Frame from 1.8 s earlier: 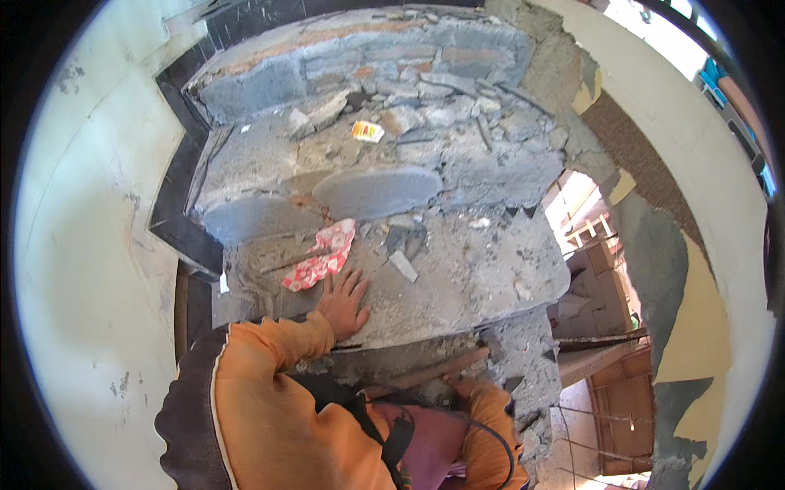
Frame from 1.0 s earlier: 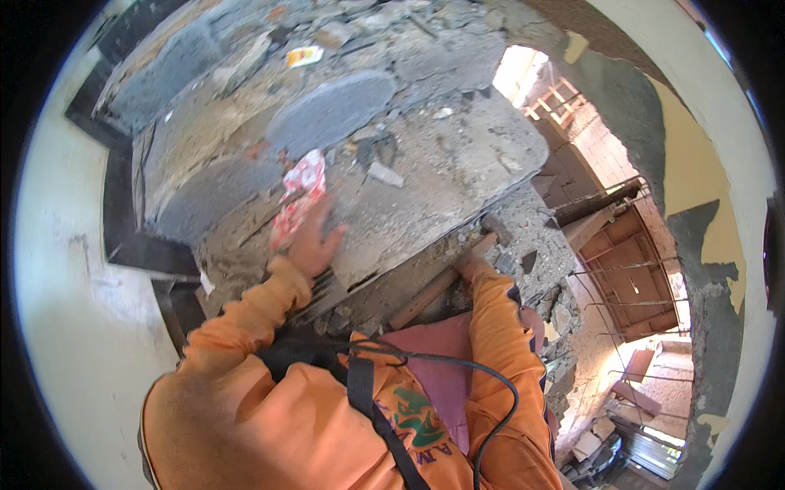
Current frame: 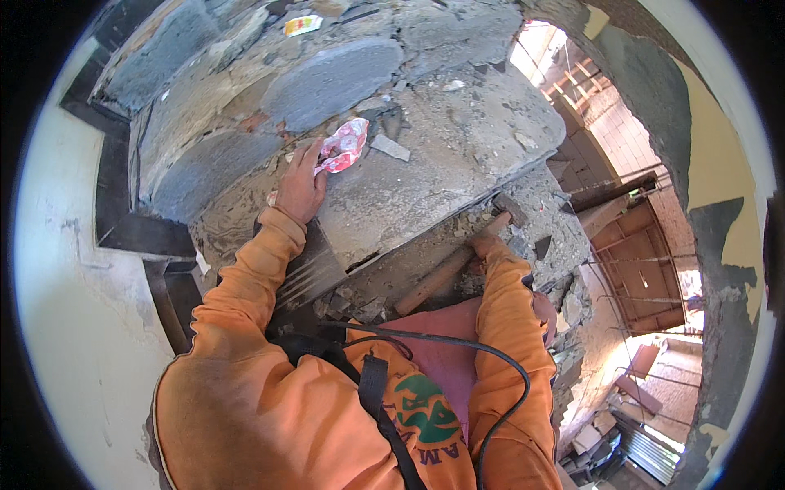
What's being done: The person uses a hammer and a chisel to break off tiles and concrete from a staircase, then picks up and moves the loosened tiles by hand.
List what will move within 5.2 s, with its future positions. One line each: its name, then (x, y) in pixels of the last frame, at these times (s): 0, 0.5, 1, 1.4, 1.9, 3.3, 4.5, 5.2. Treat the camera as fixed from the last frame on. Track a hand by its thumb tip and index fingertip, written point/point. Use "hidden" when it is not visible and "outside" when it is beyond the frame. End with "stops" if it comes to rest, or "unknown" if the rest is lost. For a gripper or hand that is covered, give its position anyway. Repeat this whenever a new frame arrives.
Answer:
wooden-handled sledge hammer: (464, 256) (460, 251) (513, 246) (599, 307) (555, 330) (536, 328) (462, 259) (524, 259)
metal chisel: hidden hidden hidden hidden (295, 184) (395, 211) (409, 217) (405, 217)
red and white checkered cloth: (342, 146) (347, 139) (322, 135) (343, 162) (233, 125) (306, 231) stops
left hand: (323, 174)/(320, 138) (322, 172)/(325, 149) (308, 156)/(323, 123) (332, 180)/(337, 162) (264, 126)/(296, 120) (412, 216)/(411, 207) (419, 228)/(415, 214) (415, 230)/(410, 217)
right hand: (468, 242)/(473, 239) (468, 221)/(472, 233) (522, 211)/(516, 216) (575, 302)/(593, 294) (499, 364)/(531, 343) (482, 395)/(528, 358) (477, 335)/(504, 266) (468, 335)/(501, 259)

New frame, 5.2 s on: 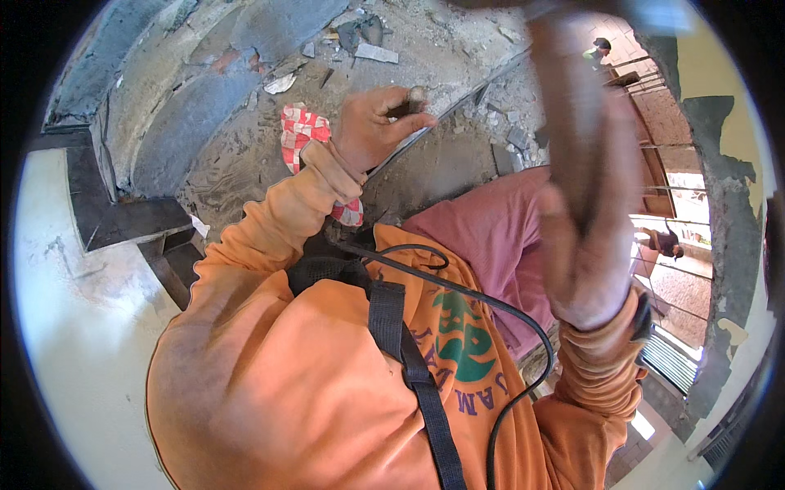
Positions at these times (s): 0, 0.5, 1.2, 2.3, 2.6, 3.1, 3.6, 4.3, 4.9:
wooden-handled sledge hammer: (567, 104) (466, 119) (512, 87) (459, 118) (489, 92) (471, 118) (457, 152) (502, 150) (491, 123)
metal chisel: (413, 105) (411, 105) (415, 106) (408, 110) (408, 103) (397, 111) (395, 137) (402, 133) (385, 149)
dark rectangular tile: hidden hidden hidden (430, 138) (430, 138) (430, 138) (430, 138) (430, 138) (462, 144)
left hand: (423, 120)/(414, 110) (431, 118)/(414, 107) (434, 126)/(415, 110) (430, 120)/(417, 106) (425, 117)/(415, 107) (417, 119)/(412, 108) (421, 138)/(414, 124) (407, 132)/(407, 130) (400, 167)/(389, 149)
right hand: (522, 194)/(548, 102) (502, 200)/(498, 118) (522, 200)/(521, 111) (495, 196)/(502, 125) (517, 192)/(535, 110) (498, 197)/(512, 127) (481, 228)/(497, 153) (509, 201)/(528, 152) (513, 81)/(495, 92)

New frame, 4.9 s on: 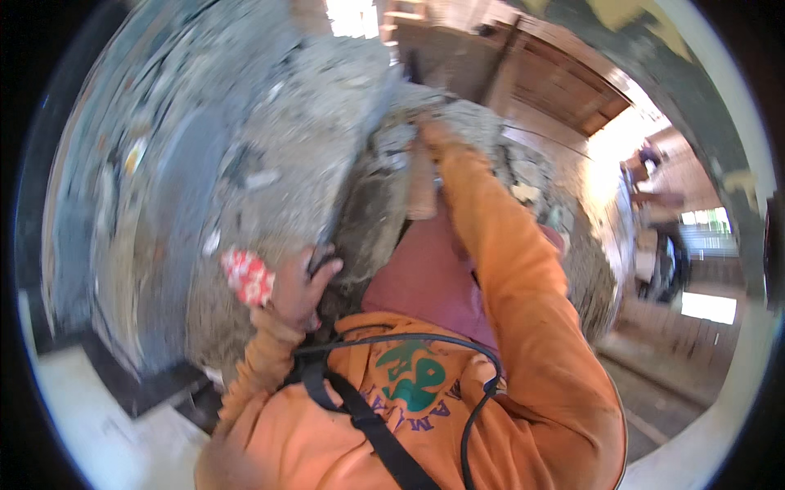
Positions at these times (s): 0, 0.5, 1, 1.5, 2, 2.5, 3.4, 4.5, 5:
wooden-handled sledge hammer: (422, 165) (427, 165) (451, 151) (444, 132) (451, 147) (511, 213) stops
metal chisel: (319, 257) (379, 240) (378, 238) (329, 225) (289, 152) (510, 77) (547, 128) (547, 154) (555, 171)
dark rectangular tile: (365, 227) (401, 204) (395, 204) (375, 214) (414, 145) (637, 156) (581, 347) (553, 331) (548, 329)
left hand: (337, 267)/(325, 254) (394, 253)/(381, 233) (384, 246)/(374, 218) (341, 229)/(337, 226) (312, 154)/(319, 145) (535, 61)/(538, 57) (567, 122)/(558, 124) (551, 160)/(543, 160) (556, 179)/(547, 180)
right hand: (419, 115)/(413, 134) (423, 134)/(430, 130) (432, 130)/(435, 121) (434, 158)/(436, 130) (449, 146)/(448, 142) (643, 191)/(627, 161) (572, 364)/(573, 366) (546, 349)/(550, 347) (545, 351)/(544, 349)

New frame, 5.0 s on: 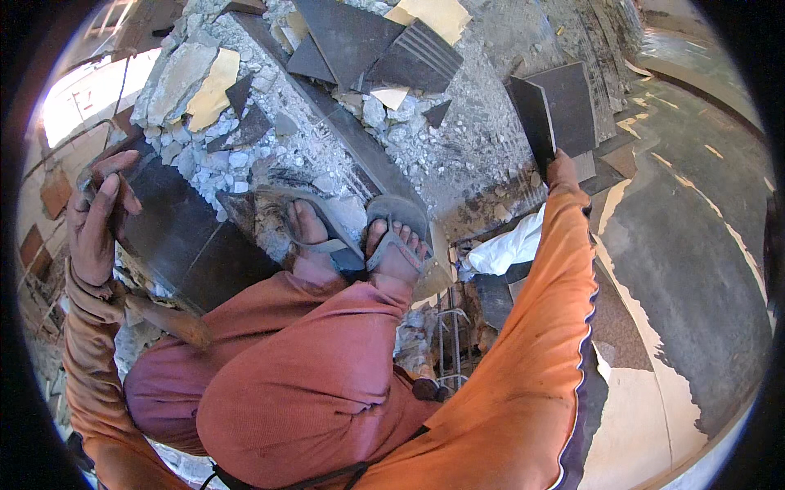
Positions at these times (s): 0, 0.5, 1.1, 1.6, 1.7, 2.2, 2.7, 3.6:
metal chisel: (93, 190) (83, 217) (82, 208) (74, 230) (68, 240) hidden (168, 480) (172, 429)
dark rectangular tile: (534, 122) (528, 119) (547, 109) (537, 108) (537, 111) hidden hidden hidden
left hand: (107, 176)/(129, 156) (100, 208)/(118, 181) (103, 195)/(122, 170) (98, 213)/(115, 186) (94, 221)/(110, 192) unknown
right hand: (554, 156)/(552, 152) (547, 160)/(547, 157) (548, 140)/(548, 142) (533, 139)/(535, 139) (536, 141)/(538, 140) (471, 110)/(475, 91) unknown

